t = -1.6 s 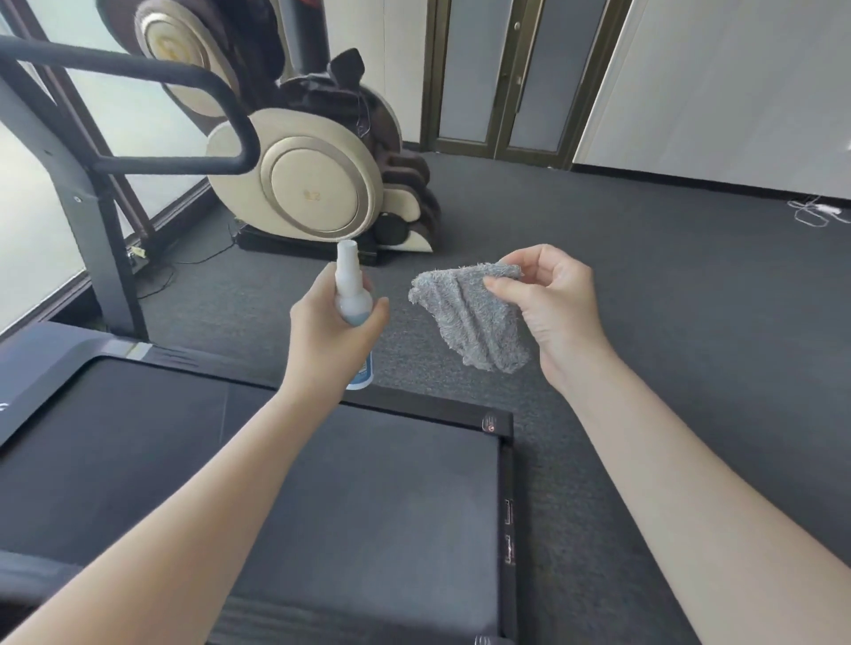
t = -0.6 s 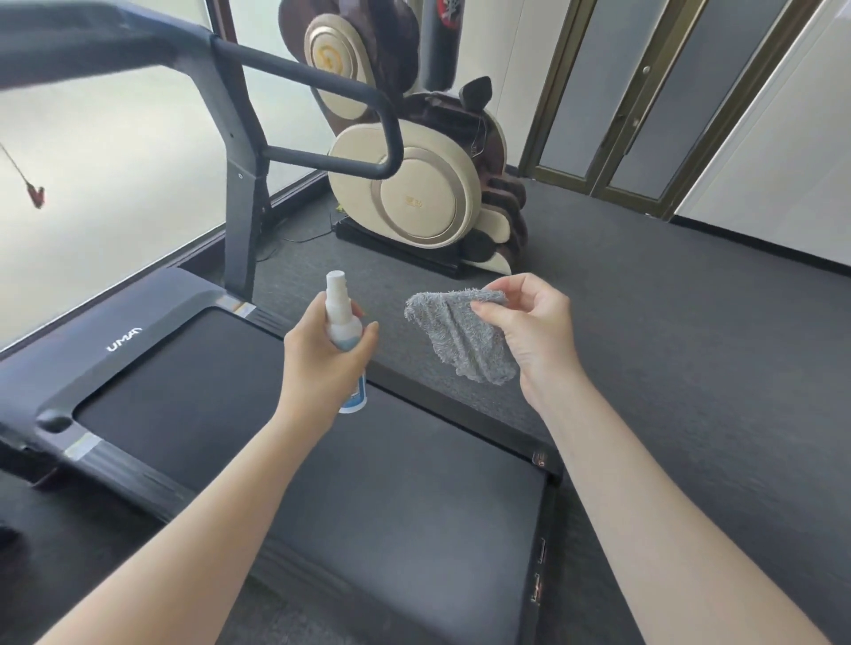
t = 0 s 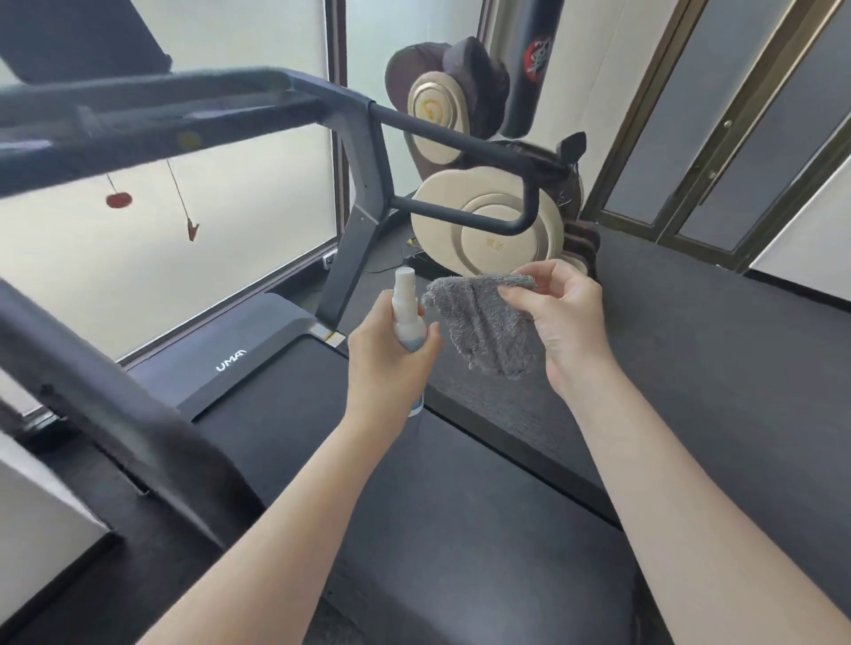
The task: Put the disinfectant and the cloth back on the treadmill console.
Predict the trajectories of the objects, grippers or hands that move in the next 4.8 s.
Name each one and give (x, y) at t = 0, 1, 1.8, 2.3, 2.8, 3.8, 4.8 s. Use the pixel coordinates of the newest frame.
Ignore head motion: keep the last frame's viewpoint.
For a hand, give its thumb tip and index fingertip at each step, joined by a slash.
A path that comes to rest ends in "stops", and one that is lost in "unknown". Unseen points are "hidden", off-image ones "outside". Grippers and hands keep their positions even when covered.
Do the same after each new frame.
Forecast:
white spray bottle with blue label: (411, 340) (79, 192) outside outside outside (11, 67) (1, 65)
gray cloth: (484, 322) (221, 208) (135, 144) (112, 103) (77, 86) (94, 100) (72, 60)
left hand: (433, 323)/(417, 323) (136, 177)/(107, 173) (38, 118)/(19, 108) (21, 62)/(5, 52) (4, 40)/outside (61, 80)/(45, 58) (61, 39)/(82, 54)
right hand: (497, 289)/(513, 275) (223, 170)/(229, 154) (142, 114)/(140, 93) (114, 73)/(114, 57) (85, 60)/(80, 43) (102, 78)/(97, 62) (70, 18)/(71, 1)

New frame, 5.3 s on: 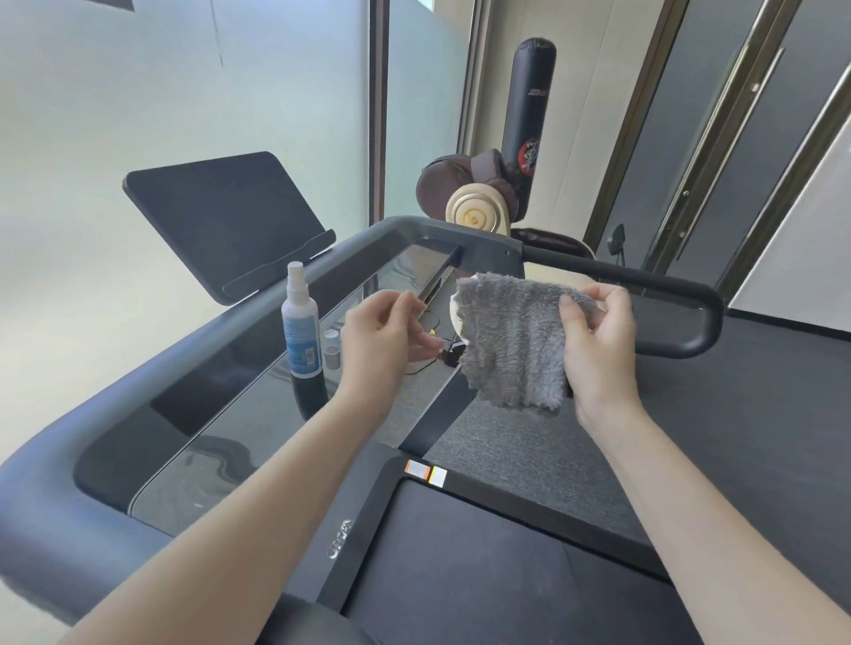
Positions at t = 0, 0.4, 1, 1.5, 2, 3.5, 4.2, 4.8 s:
gray cloth: (516, 339) (502, 351) (491, 338) (476, 329) (474, 344) (457, 344) (485, 337) (510, 330)
left hand: (413, 298)/(430, 311) (476, 307)/(483, 324) (471, 288)/(446, 314) (468, 297)/(480, 301) (469, 309)/(491, 312) (448, 294)/(461, 296) (444, 284)/(451, 308) (455, 308)/(469, 327)
right hand: (561, 292)/(571, 292) (523, 296)/(529, 291) (536, 281)/(543, 279) (500, 307)/(505, 290) (478, 320)/(467, 304) (496, 324)/(477, 329) (528, 274)/(494, 286) (549, 274)/(514, 286)

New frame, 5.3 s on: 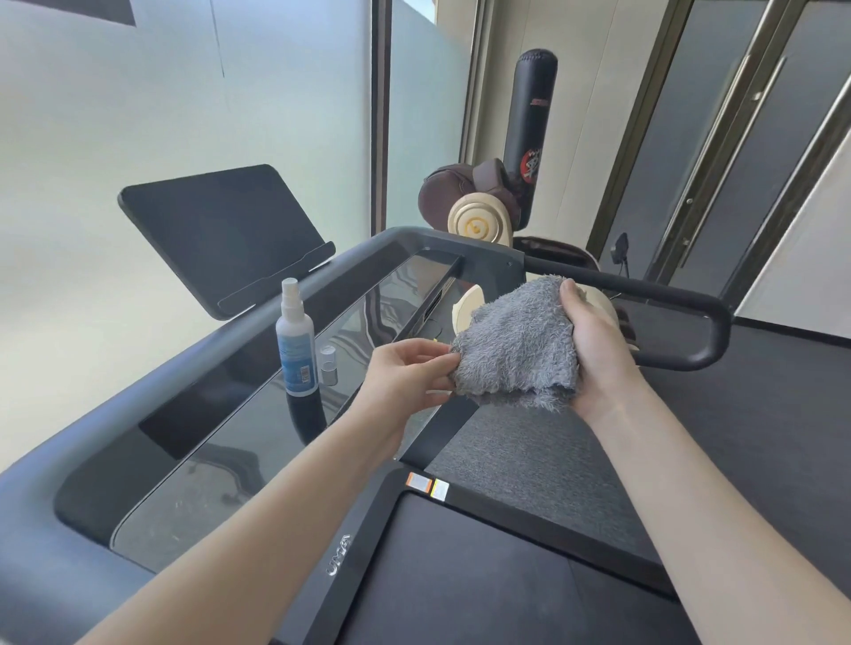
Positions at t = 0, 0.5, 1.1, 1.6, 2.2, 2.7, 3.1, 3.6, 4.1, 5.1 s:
gray cloth: (521, 346) (531, 341) (531, 326) (484, 336) (483, 314) (437, 358) (300, 399) (236, 446) stops
left hand: (459, 357)/(457, 357) (466, 344)/(468, 350) (477, 348)/(474, 345) (437, 327)/(438, 322) (417, 298)/(479, 336) (387, 322)/(399, 323) (240, 375)/(251, 372) (201, 459)/(182, 433) (198, 466)/(193, 419) (238, 473)/(249, 472)
right hand: (560, 280)/(529, 290) (570, 271)/(534, 279) (565, 255)/(512, 278) (494, 353)/(495, 302) (509, 304)/(483, 266) (472, 324)/(456, 310) (343, 342)/(334, 327) (259, 394)/(258, 372) (254, 401)/(250, 380) (258, 477)/(258, 479)

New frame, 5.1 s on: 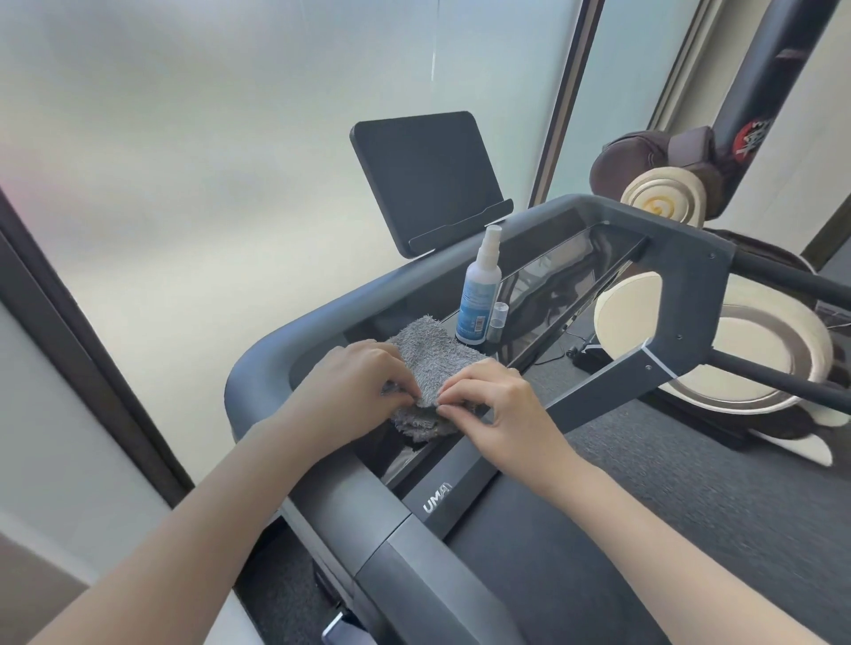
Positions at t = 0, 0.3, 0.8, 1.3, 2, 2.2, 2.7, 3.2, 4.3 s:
small clear bottle cap: (499, 317) (499, 317) (499, 317) (499, 317) (499, 317) (499, 317) (505, 309) (497, 219) (492, 232)
left hand: (417, 398)/(426, 400) (404, 407)/(408, 412) (353, 359)/(377, 366) (395, 341)/(416, 329) (429, 346)/(439, 321) (446, 303)/(436, 266) (495, 305)/(492, 274) stops
right hand: (436, 407)/(435, 409) (425, 424)/(428, 428) (490, 381)/(476, 372) (485, 353)/(460, 335) (470, 362)/(466, 340) (530, 309)/(519, 299) (503, 310)/(501, 299) (494, 217)/(491, 207) (490, 236)/(489, 227)

